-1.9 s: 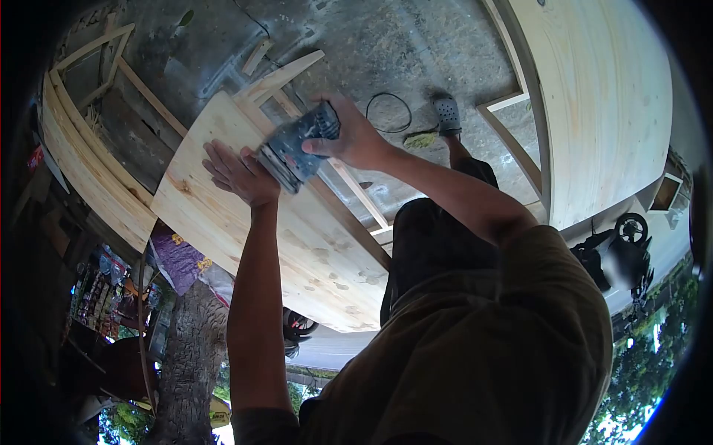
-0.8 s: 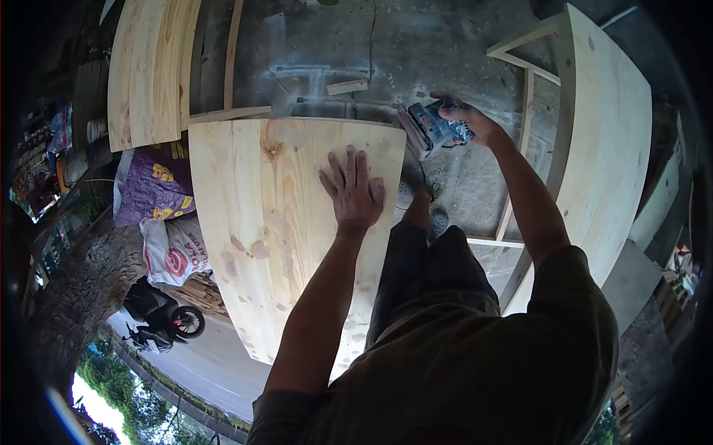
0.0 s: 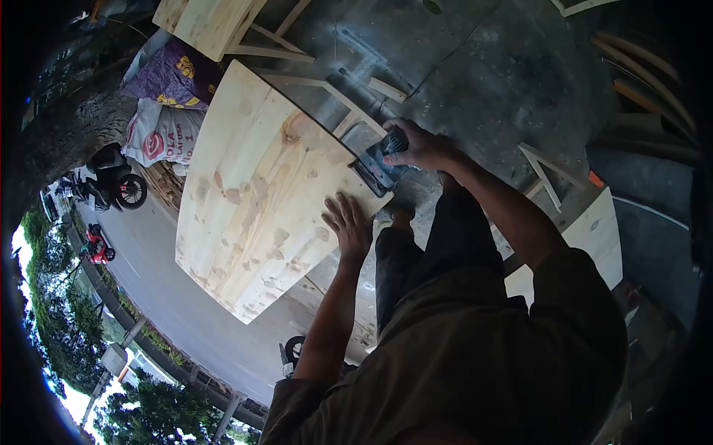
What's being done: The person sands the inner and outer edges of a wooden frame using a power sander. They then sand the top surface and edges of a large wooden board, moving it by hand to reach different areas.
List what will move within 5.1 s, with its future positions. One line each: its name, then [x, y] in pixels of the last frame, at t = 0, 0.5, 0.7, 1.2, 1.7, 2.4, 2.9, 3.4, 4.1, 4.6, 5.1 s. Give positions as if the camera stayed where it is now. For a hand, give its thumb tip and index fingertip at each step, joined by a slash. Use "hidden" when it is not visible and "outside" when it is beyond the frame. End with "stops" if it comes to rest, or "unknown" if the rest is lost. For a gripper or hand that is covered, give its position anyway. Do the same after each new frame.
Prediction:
blue power sander: [381, 162] [311, 135] [269, 107] [378, 207] [267, 100] [314, 95] [248, 52] [257, 59] [246, 50] [263, 62] [315, 94]
left hand: [372, 214]/[350, 193] [333, 233]/[342, 225] [371, 202]/[389, 195] [284, 235]/[277, 240] [271, 168]/[266, 191] stops
right hand: [388, 163]/[388, 125] [309, 138]/[301, 98] [254, 96]/[254, 63] [389, 216]/[375, 181] [265, 103]/[259, 63] [315, 88]/[322, 74] [248, 43]/[255, 32] [259, 52]/[266, 39] [244, 42]/[251, 32] [264, 55]/[272, 39] [318, 90]/[321, 69]

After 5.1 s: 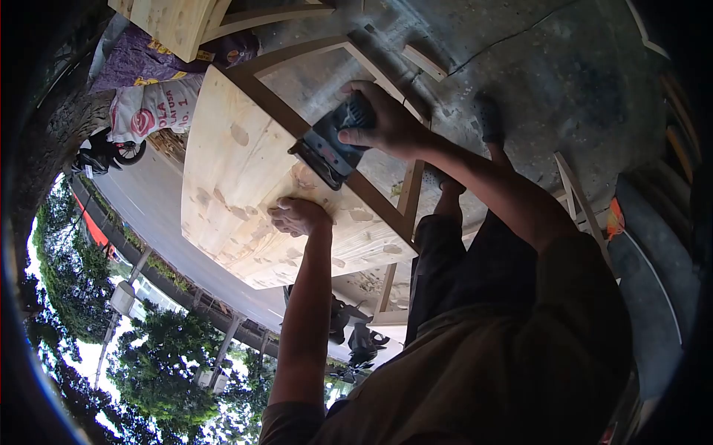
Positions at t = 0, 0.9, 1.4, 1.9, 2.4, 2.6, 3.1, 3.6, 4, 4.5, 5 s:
blue power sander: [336, 142] [321, 132] [361, 167] [382, 184] [416, 226] [393, 210] [411, 217] [381, 193] [375, 186] [377, 186] [294, 115]
right hand: [342, 140]/[346, 91] [323, 136]/[330, 79] [368, 173]/[377, 126] [386, 184]/[401, 144] [424, 232]/[425, 190] [405, 221]/[401, 174] [420, 227]/[423, 184] [387, 193]/[386, 144] [386, 193]/[386, 148] [386, 193]/[387, 147] [295, 102]/[308, 69]

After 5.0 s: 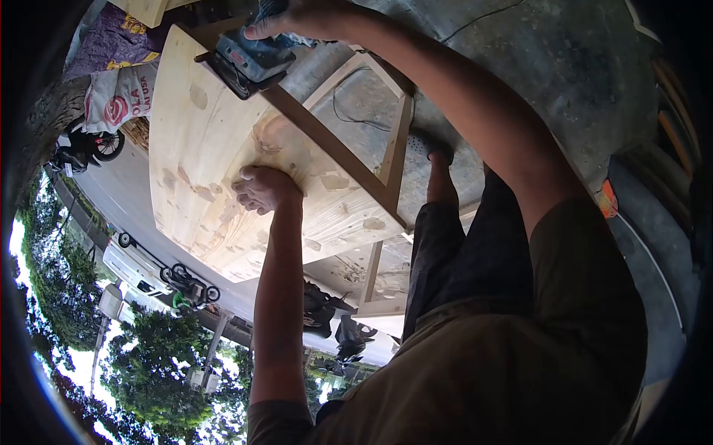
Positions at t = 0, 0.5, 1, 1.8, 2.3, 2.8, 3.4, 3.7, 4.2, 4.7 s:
blue power sander: [252, 56] [421, 213] [430, 223] [382, 277] [339, 232] [344, 261] [149, 99] [141, 113] [236, 193] [187, 97]
left hand: [242, 172]/[244, 188] [262, 152]/[236, 154] [366, 201]/[369, 199] [349, 189]/[349, 185] [370, 248]/[337, 232] [361, 239]/[382, 223] [311, 190]/[285, 191] [310, 189]/[292, 178] [377, 206]/[340, 201] [318, 251]/[320, 250]
right hand: [250, 35]/[272, 9] [430, 218]/[437, 174] [442, 230]/[459, 201] [391, 291]/[373, 294] [347, 234]/[333, 197] [362, 271]/[329, 252] [149, 105]/[113, 90] [126, 120]/[98, 109] [257, 191]/[200, 185] [182, 105]/[133, 84]

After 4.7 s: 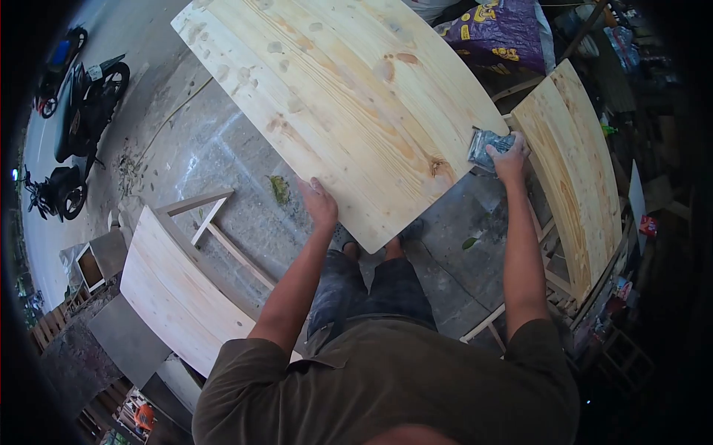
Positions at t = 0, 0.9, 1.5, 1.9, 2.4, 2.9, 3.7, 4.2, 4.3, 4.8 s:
blue power sander: [489, 149] [511, 149] [507, 155] [524, 178] [536, 161] [508, 172] [503, 195] [504, 145] [507, 149] [530, 170]
left hand: [317, 179]/[299, 173] [337, 208]/[332, 203] [503, 112]/[507, 104] [508, 136]/[509, 118] [508, 152]/[501, 141] [477, 110]/[469, 111] [477, 121]/[470, 120] [478, 114]/[482, 108] [476, 113]/[482, 105] [446, 110]/[429, 95]
right hand: [490, 147]/[517, 132] [509, 150]/[534, 146] [516, 159]/[514, 163] [535, 177]/[529, 178] [541, 167]/[542, 155] [517, 179]/[515, 177] [502, 206]/[512, 200] [515, 138]/[501, 123] [518, 142]/[503, 126] [525, 183]/[539, 156]

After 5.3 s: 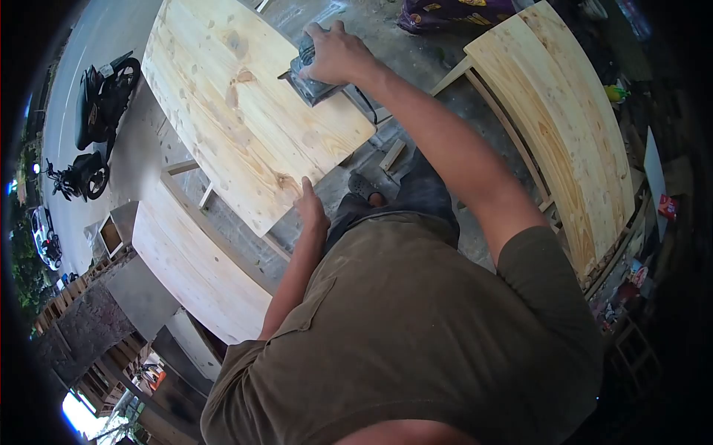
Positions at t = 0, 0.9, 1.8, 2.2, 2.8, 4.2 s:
blue power sander: [313, 73] [536, 117] hidden [401, 56] [285, 46] [305, 3]
left hand: [302, 178]/[299, 190] [284, 178]/[299, 169] [274, 197]/[289, 192] [295, 187]/[306, 188] [300, 190]/[314, 189] [330, 59]/[296, 56]
right hand: [303, 73]/[310, 30] [539, 128]/[552, 107] unknown

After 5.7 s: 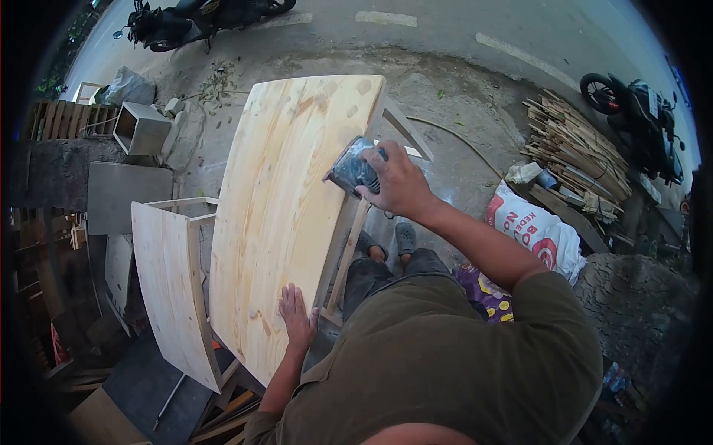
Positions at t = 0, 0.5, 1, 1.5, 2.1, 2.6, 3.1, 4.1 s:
blue power sander: [358, 168] [361, 119] [338, 184] [421, 152] [411, 126] [398, 123] [381, 142] [392, 197]
left hand: [315, 309]/[296, 288] [322, 312]/[304, 292] [322, 313]/[303, 291] [329, 355]/[340, 341] [319, 343]/[327, 333] [349, 330]/[358, 319] [374, 330]/[386, 317] [290, 383]/[295, 390]
right hand: [364, 190]/[365, 154] [366, 124]/[364, 90] [346, 195]/[348, 159] [421, 153]/[431, 119] [411, 128]/[417, 92] [392, 119]/[383, 84] [376, 143]/[367, 102] [392, 200]/[394, 158]

